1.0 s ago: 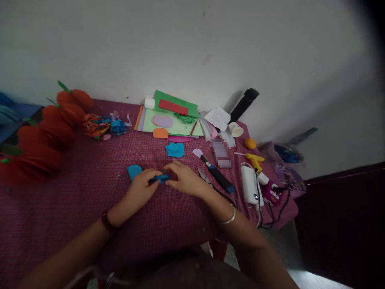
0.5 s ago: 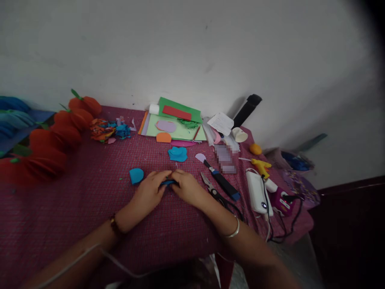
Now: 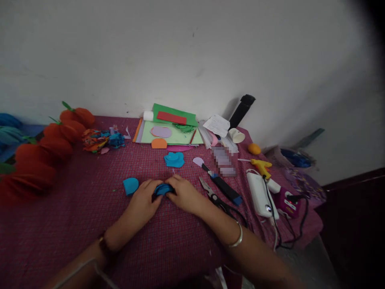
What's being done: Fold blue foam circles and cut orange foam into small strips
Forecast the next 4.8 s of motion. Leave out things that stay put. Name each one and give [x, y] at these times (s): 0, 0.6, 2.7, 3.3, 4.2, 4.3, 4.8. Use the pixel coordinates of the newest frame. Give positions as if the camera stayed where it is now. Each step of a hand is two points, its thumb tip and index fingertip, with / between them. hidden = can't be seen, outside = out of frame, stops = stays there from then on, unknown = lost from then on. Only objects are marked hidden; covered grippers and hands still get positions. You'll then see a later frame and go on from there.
right hand: [169, 192]/[164, 188] [169, 190]/[165, 189] [167, 189]/[169, 187] [168, 184]/[171, 186] stops

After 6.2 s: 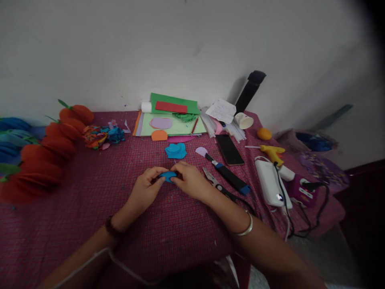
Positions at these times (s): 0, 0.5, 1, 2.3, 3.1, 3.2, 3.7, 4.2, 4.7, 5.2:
stack of folded blue foam circles: [168, 175] [167, 179] [167, 179] [166, 180] [169, 173] [168, 175] [165, 183] [163, 182] [167, 174] [171, 175]
left hand: [165, 177]/[169, 173] [164, 184]/[170, 178] [164, 182]/[167, 184] [164, 183]/[168, 183] [153, 165]/[163, 168] [157, 169]/[165, 169] [165, 177]/[165, 171] [163, 177]/[164, 173] [158, 172]/[164, 177] [166, 187]/[166, 189]
right hand: [172, 178]/[171, 176] [173, 182]/[169, 179] [174, 180]/[170, 183] [172, 181]/[169, 183] [170, 176]/[174, 174] [170, 178]/[173, 176] [165, 178]/[169, 185] [172, 182]/[163, 177] [169, 176]/[172, 177] [173, 176]/[174, 176]

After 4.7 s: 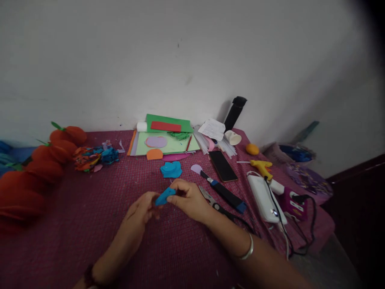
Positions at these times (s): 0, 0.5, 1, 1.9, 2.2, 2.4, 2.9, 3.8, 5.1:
stack of folded blue foam circles: [165, 197] [169, 198] [172, 213] [166, 204] [165, 200] [165, 198] [166, 196] [167, 197] [162, 204]
left hand: [155, 195]/[161, 200] [163, 212]/[164, 215] [170, 222]/[171, 220] [162, 208]/[164, 207] [160, 204]/[161, 205] [159, 201]/[162, 196] [156, 204]/[164, 190] [165, 205]/[165, 185] [159, 209]/[160, 208]
right hand: [166, 199]/[169, 200] [171, 200]/[172, 199] [172, 215]/[172, 210] [168, 206]/[165, 209] [168, 202]/[166, 205] [169, 200]/[167, 203] [170, 197]/[167, 200] [170, 198]/[168, 200] [162, 208]/[165, 204]

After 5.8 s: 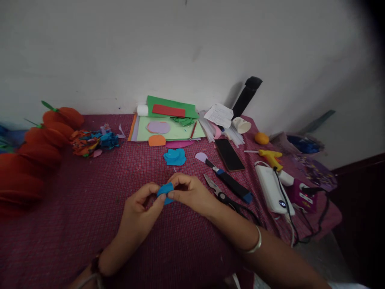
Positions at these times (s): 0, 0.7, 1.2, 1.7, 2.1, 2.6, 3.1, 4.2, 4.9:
stack of folded blue foam circles: [165, 192] [162, 190] [173, 207] [170, 204] [172, 208] [176, 209] [170, 205] [175, 210] [174, 206]
black-handled scissors: [223, 197] [227, 203] [231, 204] [213, 222] stops
left hand: [164, 197]/[165, 200] [167, 192]/[165, 189] [172, 207]/[182, 207] [173, 209]/[180, 207] [174, 211]/[183, 211] [175, 213]/[182, 211] [177, 214]/[181, 210] [178, 214]/[185, 213] [179, 215]/[182, 210]
right hand: [166, 197]/[170, 193] [238, 213]/[230, 204] [246, 227]/[231, 203] [235, 248]/[213, 213] [234, 245]/[210, 215] [232, 243]/[210, 217] [228, 240]/[209, 216] [232, 244]/[210, 216] [228, 241]/[209, 215]

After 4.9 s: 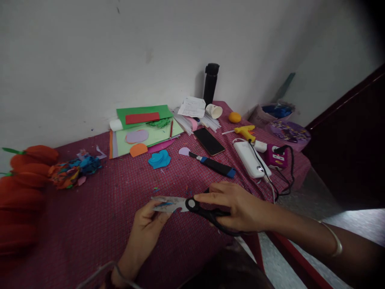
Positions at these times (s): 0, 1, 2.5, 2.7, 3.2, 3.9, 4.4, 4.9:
stack of folded blue foam circles: [164, 204] [157, 200] [161, 201] [159, 207] [166, 191] [164, 202] [166, 195] [164, 198]
black-handled scissors: [197, 206] [196, 182] [193, 177] stops
left hand: [171, 209]/[172, 204] [159, 203]/[155, 197] [159, 203]/[157, 210] [157, 207]/[155, 212] [167, 205]/[167, 195] [158, 203]/[159, 202] [165, 199]/[167, 197] [162, 200]/[164, 204]
right hand: [216, 215]/[193, 200] [207, 191]/[198, 185] [162, 194]/[164, 198] [162, 207]/[166, 205] [170, 191]/[173, 193] [166, 202]/[166, 197] [172, 194]/[173, 193] [165, 200]/[167, 195]

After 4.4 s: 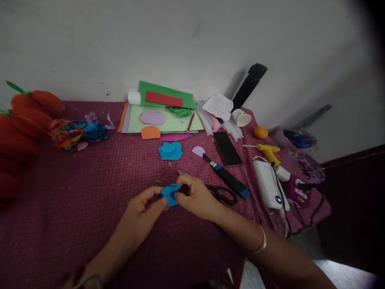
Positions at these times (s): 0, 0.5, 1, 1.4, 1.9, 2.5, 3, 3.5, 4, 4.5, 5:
stack of folded blue foam circles: [170, 194] [169, 199] [171, 199] [171, 195] [173, 206] [170, 193] [169, 191] [167, 193] [169, 201] [167, 199] [169, 197]
left hand: [169, 200]/[171, 197] [166, 199]/[166, 204] [168, 209]/[169, 204] [172, 202]/[173, 202] [170, 208]/[170, 204] [171, 196]/[167, 194] [174, 202]/[178, 193] [168, 196]/[166, 196] [167, 203]/[165, 196] [164, 192]/[172, 195] [166, 191]/[175, 194]
right hand: [177, 194]/[179, 195] [170, 202]/[173, 197] [172, 197]/[176, 196] [175, 196]/[177, 199] [171, 207]/[177, 203] [171, 196]/[178, 196] [171, 194]/[177, 195] [167, 200]/[175, 197] [170, 211]/[174, 202] [185, 195]/[171, 194] [177, 202]/[171, 198]

